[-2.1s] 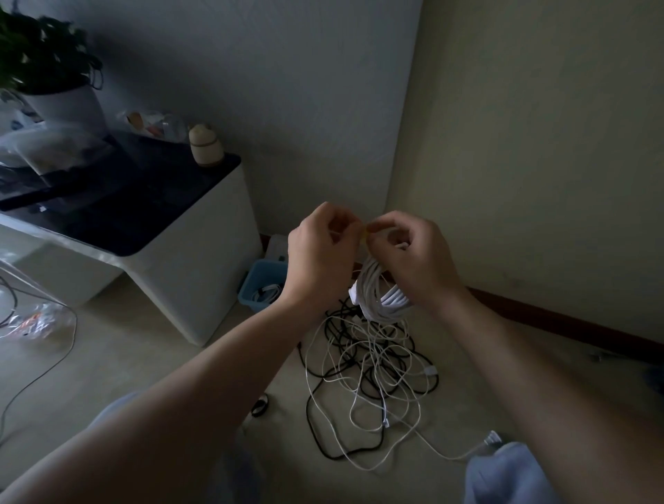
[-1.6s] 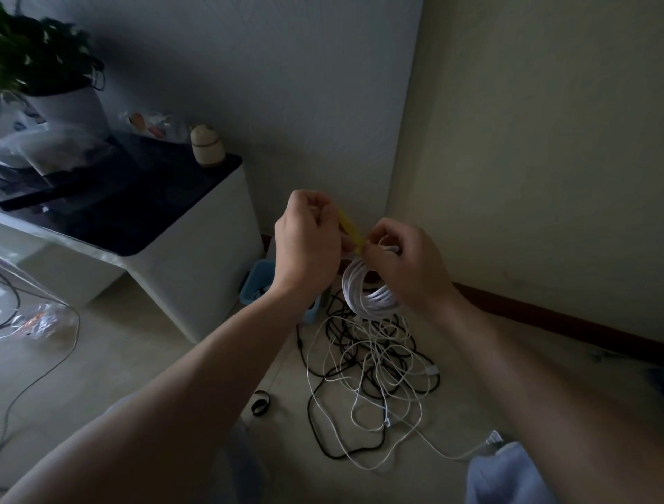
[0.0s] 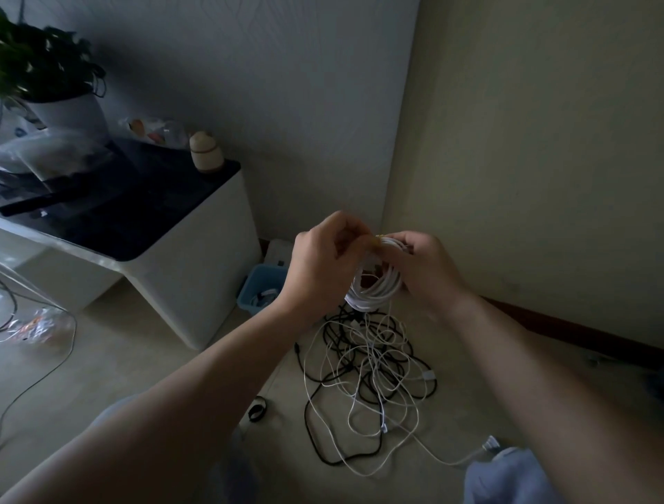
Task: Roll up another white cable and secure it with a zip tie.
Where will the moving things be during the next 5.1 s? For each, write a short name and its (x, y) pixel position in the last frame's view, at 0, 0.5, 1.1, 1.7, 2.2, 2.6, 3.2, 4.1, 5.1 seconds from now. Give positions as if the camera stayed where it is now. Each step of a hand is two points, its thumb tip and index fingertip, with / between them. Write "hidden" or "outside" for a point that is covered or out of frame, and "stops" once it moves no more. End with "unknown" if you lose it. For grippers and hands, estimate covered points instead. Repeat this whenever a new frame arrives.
coiled white cable with yellow tie: (373, 274) (383, 261) (374, 274) (371, 285) (366, 291) (347, 300) (292, 299) (270, 293) (299, 303)
left hand: (366, 239)/(365, 237) (380, 249)/(377, 238) (374, 250)/(369, 227) (369, 268)/(372, 231) (361, 272)/(362, 245) (356, 294)/(356, 268) (303, 291)/(302, 274) (268, 298)/(265, 298) (285, 309)/(284, 310)
right hand: (368, 242)/(369, 249) (392, 241)/(373, 239) (379, 248)/(356, 247) (375, 262)/(356, 253) (363, 269)/(370, 254) (351, 281)/(355, 269) (293, 287)/(292, 253) (282, 282)/(280, 282) (312, 298)/(305, 295)

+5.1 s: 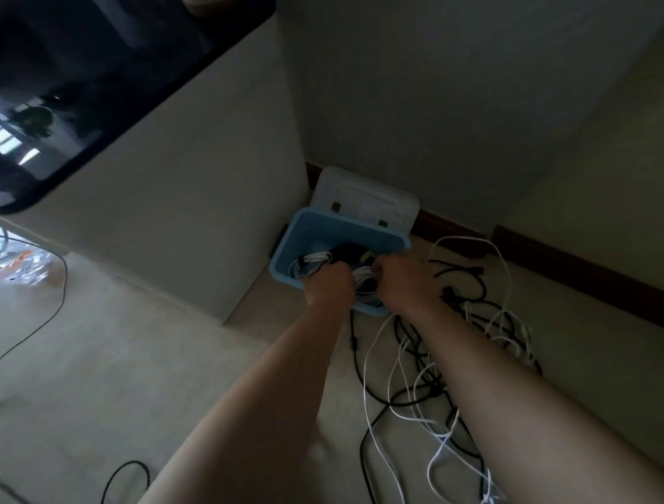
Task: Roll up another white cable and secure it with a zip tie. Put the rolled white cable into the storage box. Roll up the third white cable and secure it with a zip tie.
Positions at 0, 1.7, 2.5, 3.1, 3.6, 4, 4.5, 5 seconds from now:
long white cable with plug: (456, 358) (465, 377) (593, 303) (589, 371) (458, 395) (475, 398) (617, 482) outside
left hand: (341, 285)/(339, 285) (469, 401)/(450, 386) outside/(586, 239) (632, 285)/(616, 306) (483, 369)/(466, 359) (485, 380)/(470, 350) outside unknown
right hand: (387, 276)/(376, 269) (480, 383)/(477, 394) outside outside (543, 445)/(525, 414) (565, 413)/(559, 409) outside unknown

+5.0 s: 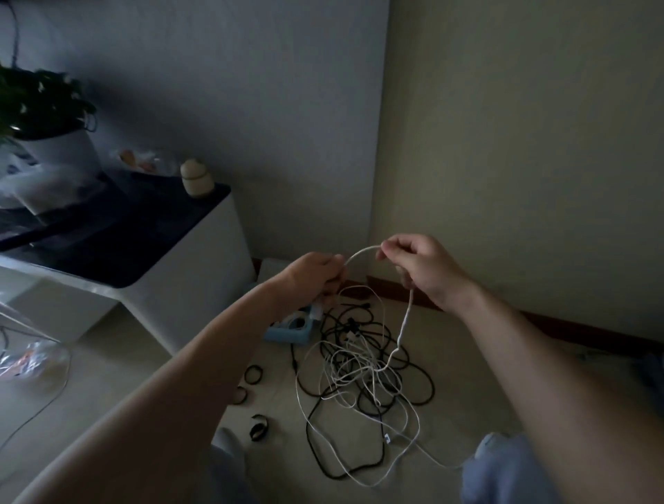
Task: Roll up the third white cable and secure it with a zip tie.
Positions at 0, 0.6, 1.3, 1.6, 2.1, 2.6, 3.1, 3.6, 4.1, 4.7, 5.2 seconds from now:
long white cable with plug: (379, 327) (373, 328) (366, 331) (367, 334) (377, 339) (377, 321) (358, 325) (381, 344) (385, 323) (358, 297) (377, 315)
left hand: (341, 256)/(341, 280) (347, 224)/(358, 241) (326, 223)/(347, 228) (358, 252)/(371, 271) (378, 257)/(385, 284) (356, 230)/(354, 251) (302, 212)/(321, 217) (371, 246)/(390, 290) (379, 252)/(370, 283) (286, 206)/(306, 202) (347, 243)/(362, 268)
right hand: (382, 243)/(378, 260) (371, 247)/(387, 276) (353, 283)/(358, 291) (362, 283)/(357, 271) (373, 262)/(388, 260) (384, 247)/(400, 285) (347, 289)/(341, 296) (366, 269)/(381, 260) (377, 255)/(397, 263) (379, 291)/(384, 298) (375, 266)/(366, 260)

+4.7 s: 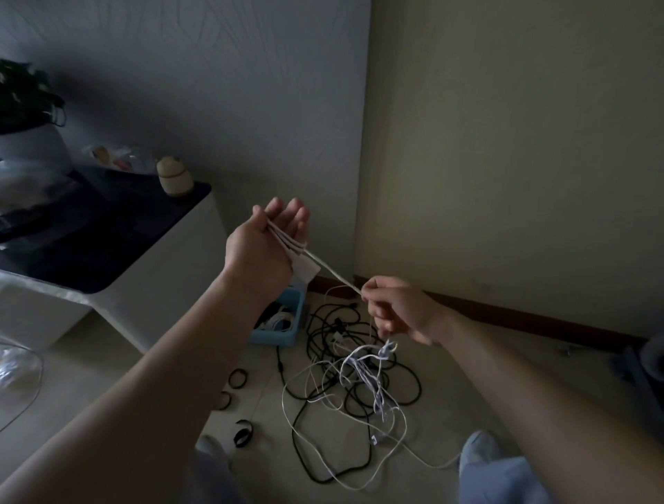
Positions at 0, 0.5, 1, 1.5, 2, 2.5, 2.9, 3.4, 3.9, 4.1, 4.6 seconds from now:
long white cable with plug: (340, 301) (359, 320) (380, 307) (355, 293) (343, 302) (376, 318) (366, 298) (366, 296) (361, 301) (346, 289) (339, 299)
left hand: (263, 207)/(285, 203) (329, 245)/(344, 272) (358, 246)/(347, 261) (317, 208)/(307, 223) (274, 205)/(297, 210) (364, 254)/(368, 304) (344, 234)/(324, 256) (354, 235)/(335, 258) (341, 227)/(330, 247) (300, 202)/(315, 213) (335, 237)/(333, 238)
right hand: (363, 294)/(367, 302) (357, 270)/(347, 264) (370, 245)/(395, 267) (376, 308)/(369, 309) (360, 312)/(365, 328) (373, 267)/(367, 264) (403, 305)/(390, 292) (395, 333)/(383, 301) (373, 252)/(379, 278) (355, 286)/(355, 306) (341, 306)/(332, 294)

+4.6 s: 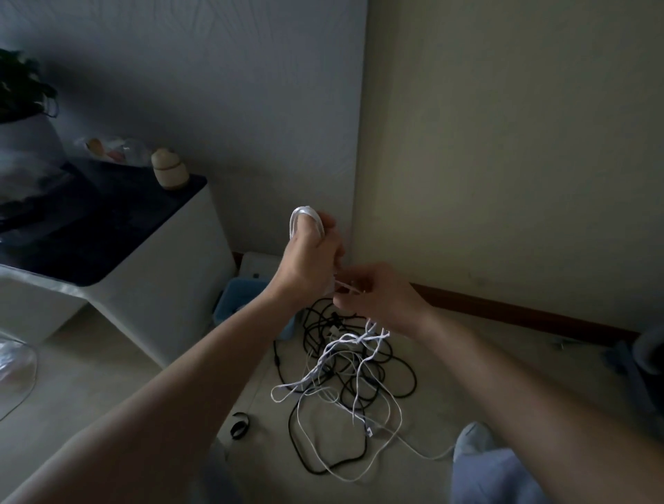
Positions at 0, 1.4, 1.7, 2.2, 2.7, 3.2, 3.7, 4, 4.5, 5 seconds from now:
long white cable with plug: (334, 291) (360, 311) (350, 311) (347, 289) (330, 298) (336, 272) (318, 271) (339, 285) (358, 300) (352, 296)
left hand: (331, 229)/(328, 230) (360, 263)/(354, 289) (350, 275)/(342, 298) (290, 251)/(295, 264) (329, 234)/(317, 253) (318, 212)/(323, 221) (292, 216)/(299, 206) (332, 252)/(332, 252) (357, 277)/(356, 307) (339, 256)/(345, 280)
right hand: (336, 298)/(327, 286) (395, 278)/(385, 278) (379, 284)/(373, 284) (421, 296)/(417, 286) (358, 249)/(361, 275) (352, 265)/(354, 291) (344, 307)/(342, 319) (334, 290)/(330, 291) (385, 289)/(373, 291) (377, 286)/(379, 285)

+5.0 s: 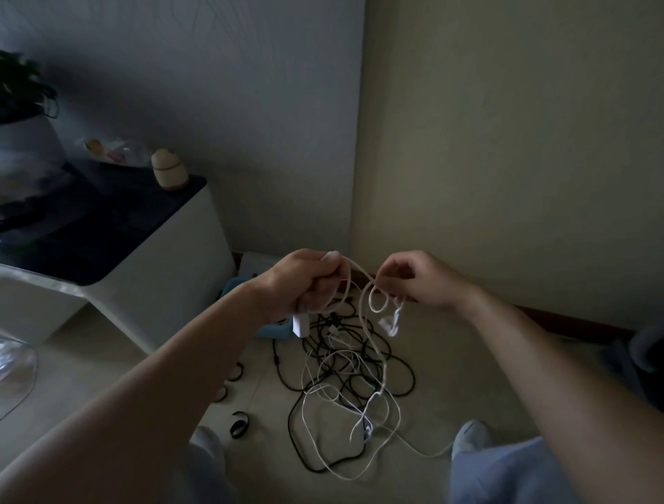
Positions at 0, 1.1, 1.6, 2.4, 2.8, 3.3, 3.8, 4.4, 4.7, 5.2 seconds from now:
long white cable with plug: (351, 294) (337, 272) (339, 256) (338, 275) (313, 270) (352, 316) (352, 301) (327, 267) (336, 249) (347, 269)
left hand: (338, 255)/(344, 278) (263, 226)/(265, 245) (258, 226)/(264, 244) (321, 212)/(309, 238) (298, 207)/(313, 219) (367, 267)/(342, 296) (356, 292)/(333, 295) (308, 252)/(301, 264) (271, 241)/(266, 251) (331, 236)/(327, 253)
right hand: (375, 284)/(377, 283) (398, 266)/(394, 257) (408, 258)/(412, 276) (363, 253)/(365, 276) (322, 287)/(310, 295) (345, 301)/(327, 304) (363, 302)/(357, 287) (388, 261)/(391, 258) (415, 238)/(422, 236) (426, 283)/(408, 275)

